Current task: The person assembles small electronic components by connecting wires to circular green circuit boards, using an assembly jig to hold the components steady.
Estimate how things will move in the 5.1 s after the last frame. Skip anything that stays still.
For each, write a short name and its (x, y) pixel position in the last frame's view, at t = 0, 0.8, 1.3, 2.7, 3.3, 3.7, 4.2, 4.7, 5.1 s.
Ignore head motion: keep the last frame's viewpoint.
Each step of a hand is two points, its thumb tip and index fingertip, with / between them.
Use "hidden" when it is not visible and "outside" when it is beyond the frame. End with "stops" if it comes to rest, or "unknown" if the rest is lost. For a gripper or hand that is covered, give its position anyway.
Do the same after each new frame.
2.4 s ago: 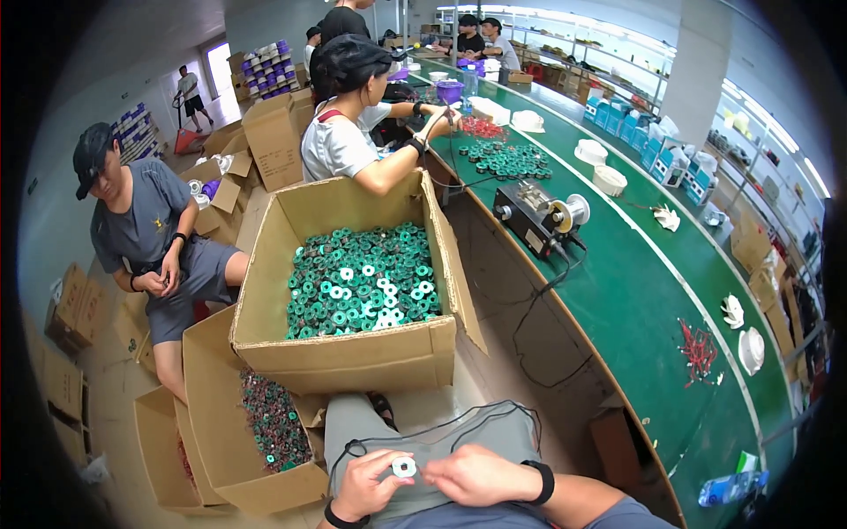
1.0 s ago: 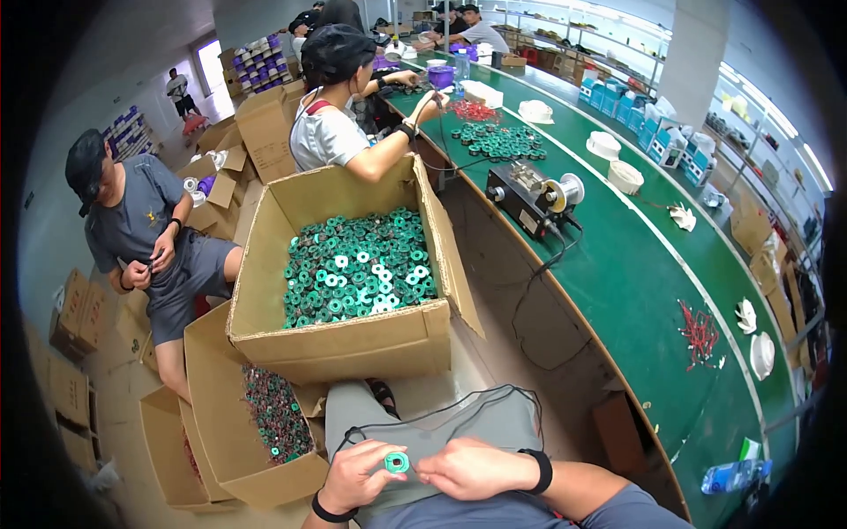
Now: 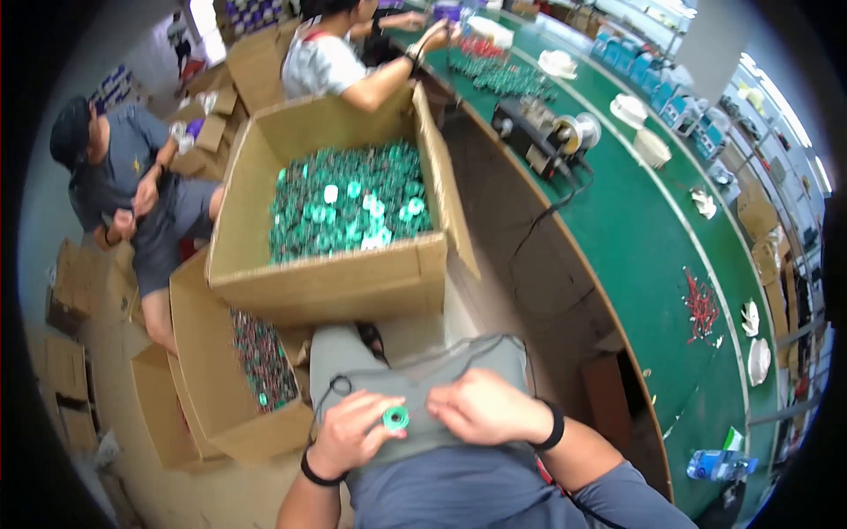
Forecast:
round green circuit board: (396, 418) (410, 421) (410, 424) (424, 426) (434, 434) (449, 441) (451, 443) (458, 444) (461, 446)
short red wire: hidden hidden hidden (442, 417) (449, 432) (462, 437) (468, 439) (475, 432) (478, 434)
left hand: (409, 432)/(404, 403) (418, 434)/(411, 404) (422, 437)/(417, 409) (433, 440)/(428, 410) (437, 444)/(434, 418) (451, 450)/(449, 424) (456, 452)/(454, 427) (465, 455)/(461, 430) (467, 455)/(463, 431)
right hand: (436, 418)/(436, 418) (447, 429)/(446, 429) (451, 421)/(450, 423) (464, 428)/(465, 428) (468, 433)/(470, 431) (481, 444)/(483, 443) (488, 443)/(490, 443) (495, 436)/(492, 438) (502, 441)/(499, 446)

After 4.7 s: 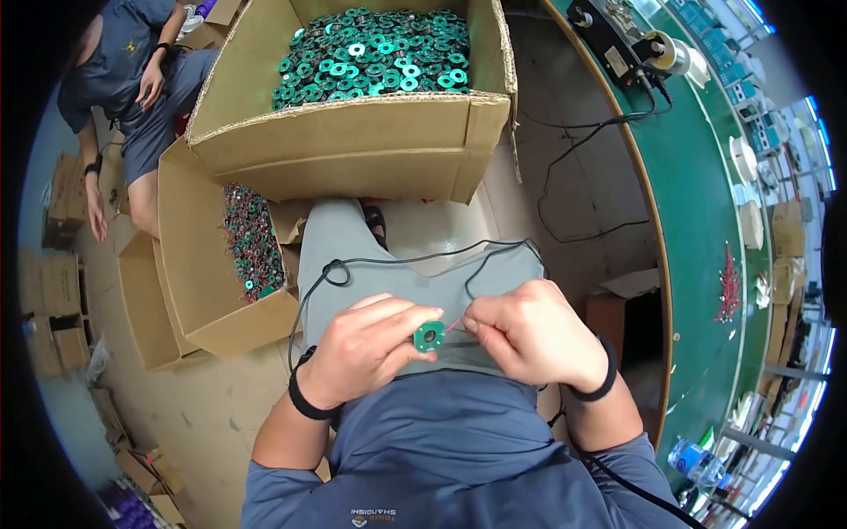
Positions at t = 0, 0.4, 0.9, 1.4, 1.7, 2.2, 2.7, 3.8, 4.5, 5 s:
round green circuit board: (429, 336) (432, 340) (445, 348) (439, 353) (444, 351) (439, 348) (239, 264) hidden hidden hidden
short red wire: (454, 325) (456, 331) (465, 346) (461, 351) (465, 348) (448, 382) (519, 313) (579, 307) hidden hidden
left hand: (433, 356)/(438, 315) (435, 357)/(440, 317) (446, 365)/(453, 326) (443, 366)/(449, 325) (442, 366)/(449, 325) (436, 363)/(444, 326) (254, 269)/(244, 240) (349, 68)/(342, 55) (324, 101)/(313, 89) (276, 29)/(277, 30)
right hand: (477, 339)/(473, 340) (484, 349)/(479, 355) (487, 350)/(488, 352) (492, 349)/(486, 351) (493, 361)/(484, 363) (492, 362)/(489, 366) (530, 323)/(528, 337) (587, 316)/(582, 330) (589, 310)/(585, 322) (706, 327)/(697, 327)

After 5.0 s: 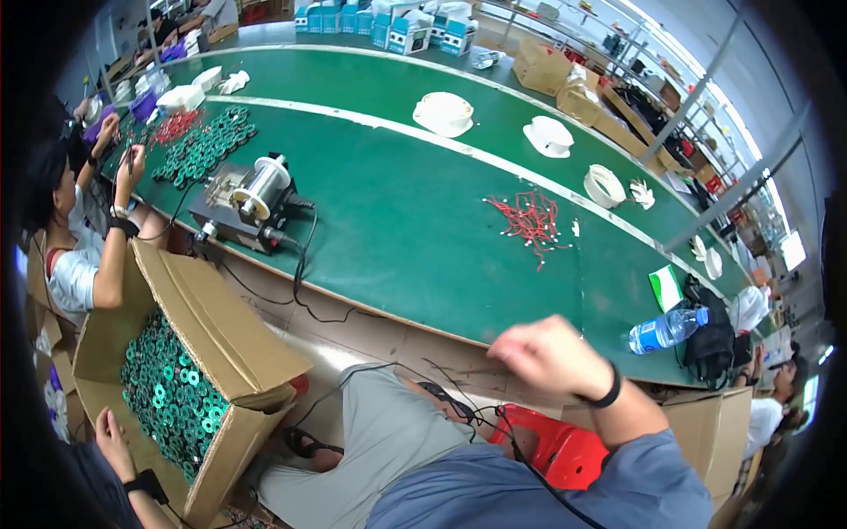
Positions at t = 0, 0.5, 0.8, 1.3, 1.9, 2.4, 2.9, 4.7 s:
small bunch of red wires: (529, 220) (520, 217) (501, 212) (499, 208) (476, 230) (192, 463) hidden hidden
left hand: (109, 414)/(109, 410) (162, 444)/(163, 438) (169, 444)/(168, 438) (172, 443)/(170, 438) (174, 432)/(172, 428) (178, 489)/(170, 481) outside (128, 510)/(117, 486)
right hand: (503, 348)/(499, 349) (518, 193)/(548, 184) (488, 223)/(510, 192) (502, 217)/(498, 203) (460, 241)/(443, 223) (194, 495)/(173, 455) unknown

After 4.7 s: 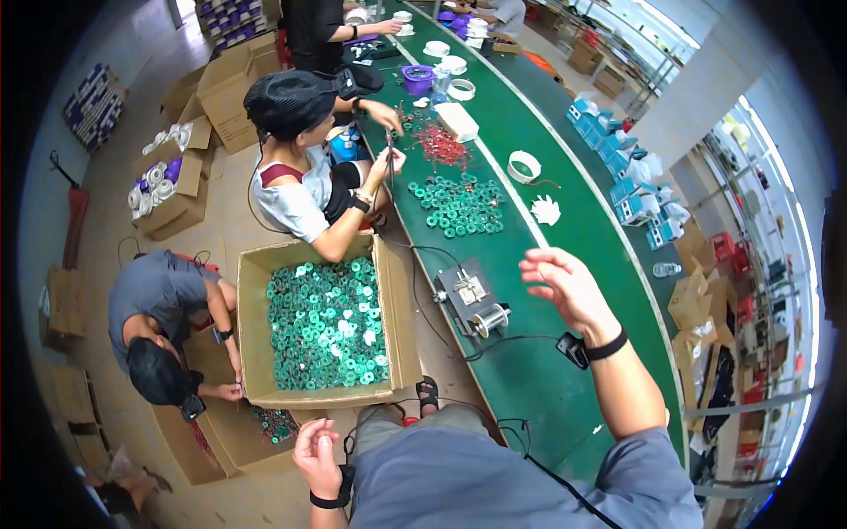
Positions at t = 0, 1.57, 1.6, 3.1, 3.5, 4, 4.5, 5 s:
large bunch of red wires: (441, 145) (435, 139) (435, 139) (481, 98) (493, 90) (328, 131) (107, 382) (117, 463)
left hand: (322, 436)/(321, 421) (407, 287)/(398, 252) (407, 287)/(398, 253) (414, 329)/(402, 279) (368, 390)/(365, 334) (331, 496)/(323, 456) outside/(311, 510) outside
right hand: (539, 264)/(527, 256) (424, 157)/(439, 134) (426, 157)/(440, 134) (480, 106)/(480, 98) (493, 99)/(490, 85) (352, 146)/(344, 121) (136, 353)/(120, 341) (127, 463)/(118, 457)

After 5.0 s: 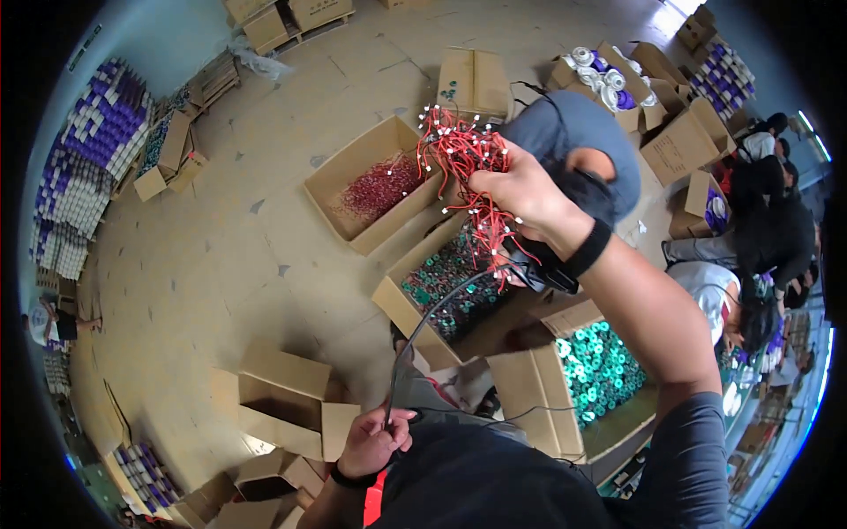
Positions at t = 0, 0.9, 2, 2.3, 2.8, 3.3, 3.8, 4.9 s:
large bunch of red wires: (471, 165) (320, 127) hidden hidden hidden hidden hidden hidden
left hand: (386, 423)/(408, 416) (341, 298)/(353, 286) (595, 482)/(616, 450) (608, 470)/(628, 452) (651, 455)/(663, 445) (665, 427)/(672, 415) (655, 433)/(674, 417) (656, 434)/(670, 424)
right hand: (462, 180)/(450, 147) (404, 98)/(403, 96) outside/(626, 526) outside (640, 525)/(647, 522) (666, 457)/(675, 455) (661, 461)/(673, 456) (652, 461)/(661, 455)

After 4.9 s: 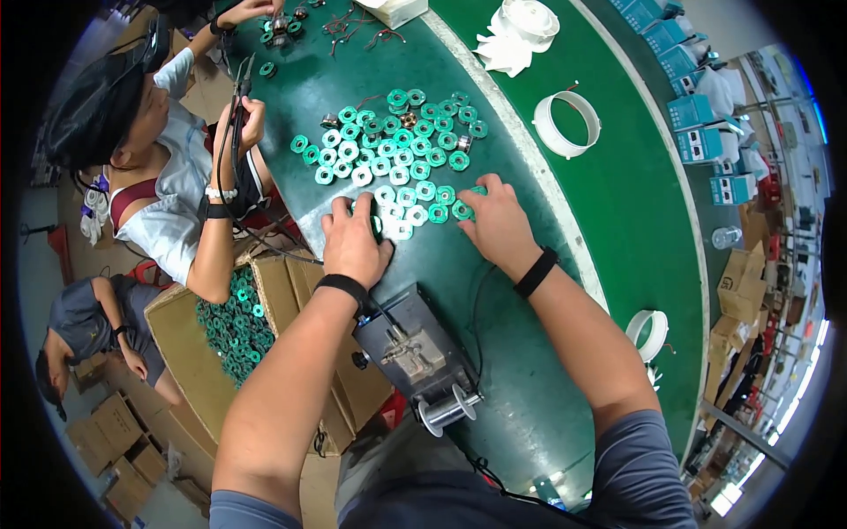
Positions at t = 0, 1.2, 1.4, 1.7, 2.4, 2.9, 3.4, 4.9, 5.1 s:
handful of green circuit boards: (372, 224) (225, 455) (215, 450) (216, 397) (219, 342) (214, 344) hidden hidden hidden
handful of green circuit boards: (471, 202) outside (285, 526) (237, 442) (236, 336) (232, 315) hidden hidden hidden
left hand: (380, 245)/(368, 198) (240, 453)/(218, 437) (229, 447)/(209, 432) (228, 397)/(214, 385) (232, 347)/(221, 335) (233, 349)/(219, 334) (197, 408)/(201, 418) (410, 242)/(400, 184) (408, 241)/(402, 186)
right hand: (467, 227)/(462, 199) outside/(405, 524) outside/(281, 511) (257, 447)/(239, 429) (254, 338)/(243, 328) (251, 318)/(235, 298) (291, 486)/(269, 454) (437, 224)/(433, 160) (434, 229)/(425, 170)

